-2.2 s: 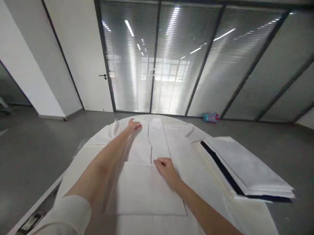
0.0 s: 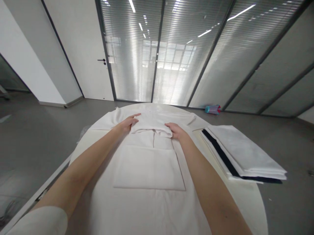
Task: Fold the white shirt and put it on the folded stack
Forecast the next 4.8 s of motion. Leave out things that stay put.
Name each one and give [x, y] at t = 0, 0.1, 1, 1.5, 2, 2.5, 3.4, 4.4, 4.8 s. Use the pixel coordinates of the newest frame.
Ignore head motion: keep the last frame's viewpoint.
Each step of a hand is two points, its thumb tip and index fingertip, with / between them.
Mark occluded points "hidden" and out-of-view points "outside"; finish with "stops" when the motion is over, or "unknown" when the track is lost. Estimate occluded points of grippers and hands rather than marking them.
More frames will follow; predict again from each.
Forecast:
left hand: [140, 122]/[141, 115] [140, 122]/[138, 114] [142, 134]/[141, 124] [142, 135]/[141, 126] [139, 125]/[139, 121] [142, 135]/[150, 131] [150, 128]/[149, 129] [140, 124]/[135, 120] [133, 122]/[133, 112]

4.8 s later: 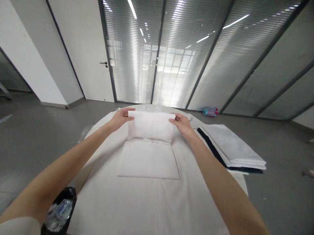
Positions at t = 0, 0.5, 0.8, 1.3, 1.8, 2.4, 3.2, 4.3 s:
white shirt: [151, 144] [151, 158] [149, 159] [149, 159] [149, 160] [147, 158] [150, 157] [159, 146]
left hand: [135, 119]/[134, 111] [124, 170]/[130, 171] [125, 177]/[130, 172] [140, 174]/[143, 168] [147, 176]/[145, 177] [157, 174]/[160, 164] [141, 145]/[139, 140] [144, 140]/[139, 135]
right hand: [169, 120]/[170, 115] [178, 176]/[174, 173] [173, 175]/[170, 173] [160, 173]/[157, 167] [155, 177]/[158, 178] [149, 145]/[146, 142] [170, 137]/[171, 144] [174, 141]/[182, 145]

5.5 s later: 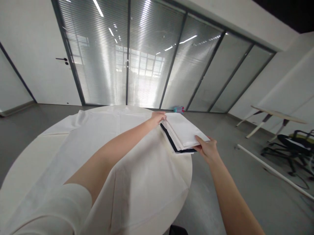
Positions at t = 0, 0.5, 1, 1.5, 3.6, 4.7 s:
white button-up shirt: [109, 160] [109, 160] [109, 160] [109, 160] [92, 135] [116, 145]
left hand: [167, 117]/[166, 113] [166, 119]/[166, 117] [129, 126]/[128, 126] [97, 128]/[99, 128] [93, 129]/[92, 125] [113, 116]/[112, 108]

